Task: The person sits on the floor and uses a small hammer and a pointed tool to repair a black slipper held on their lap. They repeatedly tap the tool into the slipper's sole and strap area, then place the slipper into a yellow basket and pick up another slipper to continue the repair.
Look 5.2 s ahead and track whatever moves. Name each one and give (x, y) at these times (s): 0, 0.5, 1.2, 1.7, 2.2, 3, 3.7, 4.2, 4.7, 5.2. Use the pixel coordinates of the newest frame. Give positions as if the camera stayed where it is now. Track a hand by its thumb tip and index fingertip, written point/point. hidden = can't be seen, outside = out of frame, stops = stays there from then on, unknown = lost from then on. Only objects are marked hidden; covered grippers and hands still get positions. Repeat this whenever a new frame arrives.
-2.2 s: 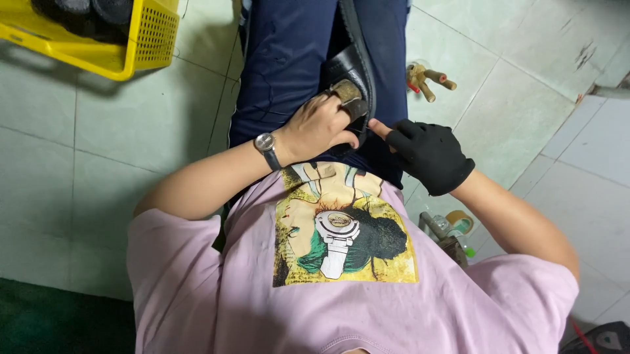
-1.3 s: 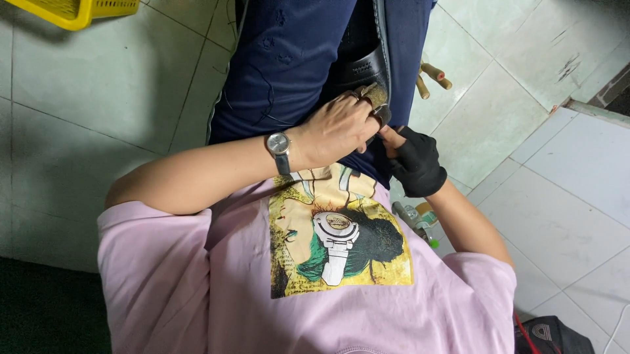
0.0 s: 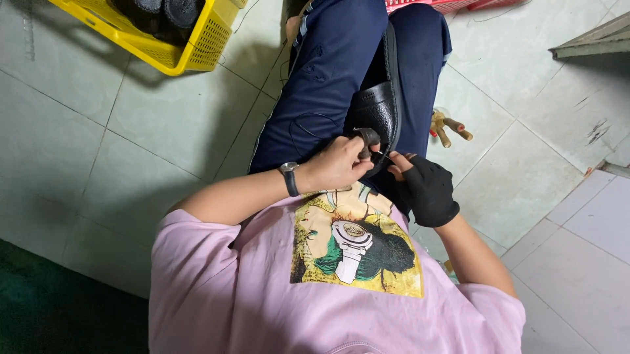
black slipper: (379, 100) (387, 95) (385, 87) (380, 90) (383, 95) (387, 90) (385, 89) stops
wooden-handled awl: (400, 162) (413, 172) (417, 159) (420, 165) (560, 224) (409, 159) (407, 159) (409, 164) (401, 157) (405, 159)
black stitching thread: (313, 128) (324, 128) (407, 143) (407, 141) (333, 129) (382, 139) hidden hidden hidden hidden
left hand: (375, 163)/(369, 156) (408, 172)/(382, 163) (389, 160)/(388, 139) (394, 152)/(391, 143) (266, 92)/(276, 90) (385, 155)/(377, 133) (384, 162)/(373, 148) (388, 165)/(377, 151) (383, 163)/(373, 147) (380, 163)/(369, 149)
right hand: (392, 169)/(391, 150) (419, 192)/(410, 170) (426, 151)/(412, 135) (440, 139)/(427, 138) (551, 235)/(566, 218) (414, 175)/(401, 139) (401, 168)/(400, 146) (408, 169)/(400, 147) (399, 164)/(393, 144) (406, 169)/(395, 146)

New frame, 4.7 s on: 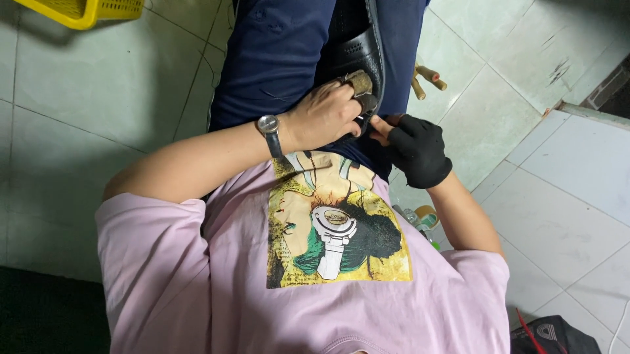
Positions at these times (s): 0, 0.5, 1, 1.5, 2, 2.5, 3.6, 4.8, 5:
black slipper: (354, 47) (355, 45) (353, 50) (350, 56) (348, 56) (356, 60) (355, 61) (364, 46) (363, 44)
wooden-handled awl: (382, 129) (386, 130) (383, 136) (378, 138) (383, 139) (394, 140) (388, 138) (434, 154) (428, 135)
left hand: (360, 134)/(348, 117) (357, 135)/(344, 119) (354, 138)/(339, 125) (349, 140)/(331, 128) (360, 142)/(351, 129) (376, 134)/(368, 130) (358, 130)/(350, 135) (383, 147)/(366, 123) (383, 152)/(372, 116)
right hand: (379, 136)/(372, 115) (387, 141)/(375, 116) (388, 141)/(372, 119) (376, 147)/(366, 123) (385, 143)/(371, 122) (389, 139)/(382, 122) (374, 140)/(381, 128) (432, 163)/(425, 130) (417, 138)/(424, 112)

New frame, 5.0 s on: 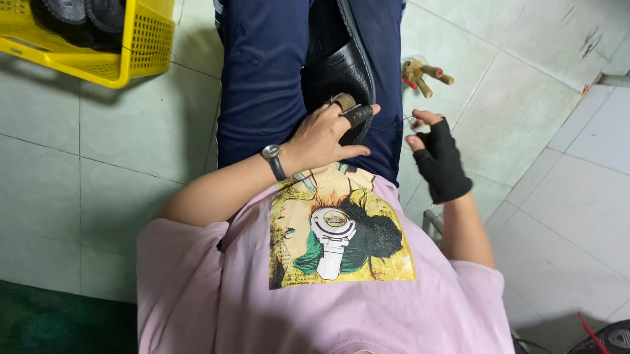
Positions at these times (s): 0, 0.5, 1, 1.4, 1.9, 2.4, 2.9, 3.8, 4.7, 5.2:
black slipper: (341, 59) (340, 64) (336, 67) (336, 67) (340, 62) (345, 68) (336, 68) (330, 74) (338, 70) (341, 65)
wooden-handled awl: (421, 132) (414, 134) (581, 163) (381, 137) (378, 138) (384, 141) (381, 143) (366, 145) (377, 149) (414, 142)
black stitching thread: (396, 121) (362, 117) (322, 112) (338, 123) (346, 122) hidden hidden hidden hidden (387, 120)
left hand: (373, 154)/(357, 122) (372, 140)/(352, 132) (286, 103)/(292, 106) (323, 112)/(319, 106) (353, 137)/(342, 113) (355, 144)/(334, 134) (357, 145)/(342, 138) (340, 147)/(324, 149) (349, 147)/(350, 133) (358, 149)/(358, 116)
right hand: (410, 136)/(414, 110) (435, 110)/(418, 121) (561, 178)/(565, 170) (386, 146)/(368, 120) (380, 152)/(364, 121) (391, 155)/(372, 125) (388, 155)/(366, 128) (363, 154)/(360, 136) (378, 159)/(363, 132) (408, 148)/(406, 117)

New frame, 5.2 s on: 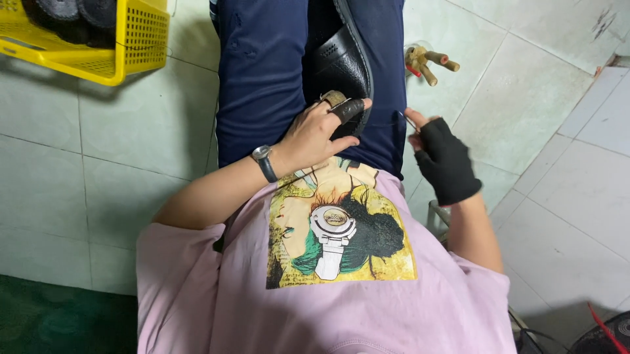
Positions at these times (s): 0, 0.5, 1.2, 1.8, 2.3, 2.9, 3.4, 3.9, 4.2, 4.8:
black slipper: (340, 54) (328, 56) (339, 61) (338, 57) (341, 58) (348, 49) (368, 61) (359, 71) (335, 78) (314, 82)
wooden-handled awl: (417, 134) (540, 163) (380, 136) (383, 133) (388, 134) (405, 131) (400, 141) (395, 151) (392, 157) (377, 152)
black stitching thread: (389, 111) (424, 139) (340, 121) hidden hidden (298, 103) (319, 112) (292, 112) (275, 112) (242, 113)
left hand: (359, 142)/(359, 108) (356, 137)/(355, 122) (327, 134)/(330, 103) (357, 136)/(341, 127) (366, 142)/(353, 126) (381, 137)/(374, 124) (411, 135)/(404, 135) (415, 148)/(407, 151) (359, 165)/(340, 147) (347, 176)/(342, 145)
right hand: (411, 140)/(409, 108) (546, 167)/(573, 152) (384, 152)/(369, 123) (386, 148)/(373, 117) (388, 137)/(384, 117) (398, 132)/(395, 119) (420, 143)/(422, 128) (406, 154)/(409, 138) (390, 159)/(382, 143) (380, 159)/(362, 145)

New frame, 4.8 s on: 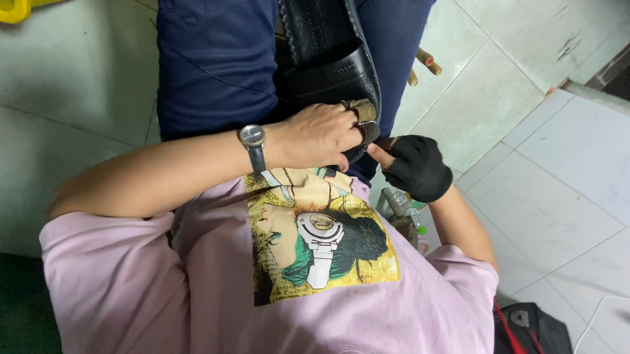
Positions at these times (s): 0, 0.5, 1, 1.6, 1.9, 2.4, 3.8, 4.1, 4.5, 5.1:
black slipper: (328, 63) (325, 65) (325, 62) (324, 61) (323, 60) (333, 59) (335, 54) (333, 48) (337, 62) (335, 69)
wooden-handled awl: (382, 152) (379, 153) (381, 153) (373, 156) (369, 152) (374, 149) (381, 148) (384, 145) (381, 156) (381, 152)
black stitching thread: (236, 84) (235, 88) (235, 85) (232, 87) (234, 85) (343, 137) hidden hidden hidden hidden
left hand: (346, 173)/(346, 139) (342, 171)/(340, 141) (342, 167)/(341, 139) (341, 171)/(338, 138) (343, 167)/(343, 136) (332, 140)/(314, 136) (352, 152)/(346, 125) (355, 154)/(354, 129) (352, 162)/(348, 144) (373, 167)/(371, 163)
right hand: (382, 159)/(368, 143) (374, 164)/(365, 143) (382, 156)/(364, 139) (368, 161)/(359, 141) (364, 157)/(357, 135) (372, 159)/(368, 136) (387, 152)/(364, 131) (380, 151)/(367, 131) (370, 158)/(368, 141) (372, 153)/(380, 141)

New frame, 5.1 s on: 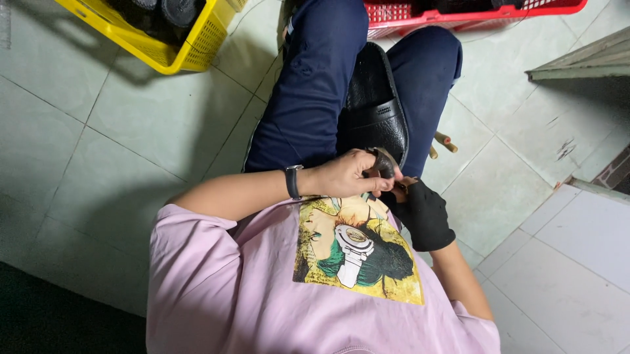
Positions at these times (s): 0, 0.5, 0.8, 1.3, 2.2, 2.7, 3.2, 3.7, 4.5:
black slipper: (373, 112) (373, 114) (374, 114) (377, 112) (387, 112) (379, 107) (386, 127) stops
wooden-handled awl: (402, 187) (400, 186) (402, 189) (441, 202) (433, 191) (433, 187) (447, 192) (455, 191) (454, 181)
left hand: (396, 186)/(394, 185) (377, 177)/(379, 167) (378, 181)/(373, 173) (386, 200)/(381, 174) (410, 180)/(391, 169) (409, 168)/(384, 163) (400, 197)/(398, 186) (405, 188)/(394, 186) (408, 191)/(416, 187)
right hand: (394, 188)/(401, 177) (391, 187)/(397, 174) (401, 198)/(397, 175) (439, 208)/(439, 175) (443, 180)/(435, 179) (446, 175)/(436, 174) (466, 176)/(456, 176) (478, 172)/(470, 171) (475, 166)/(471, 168)

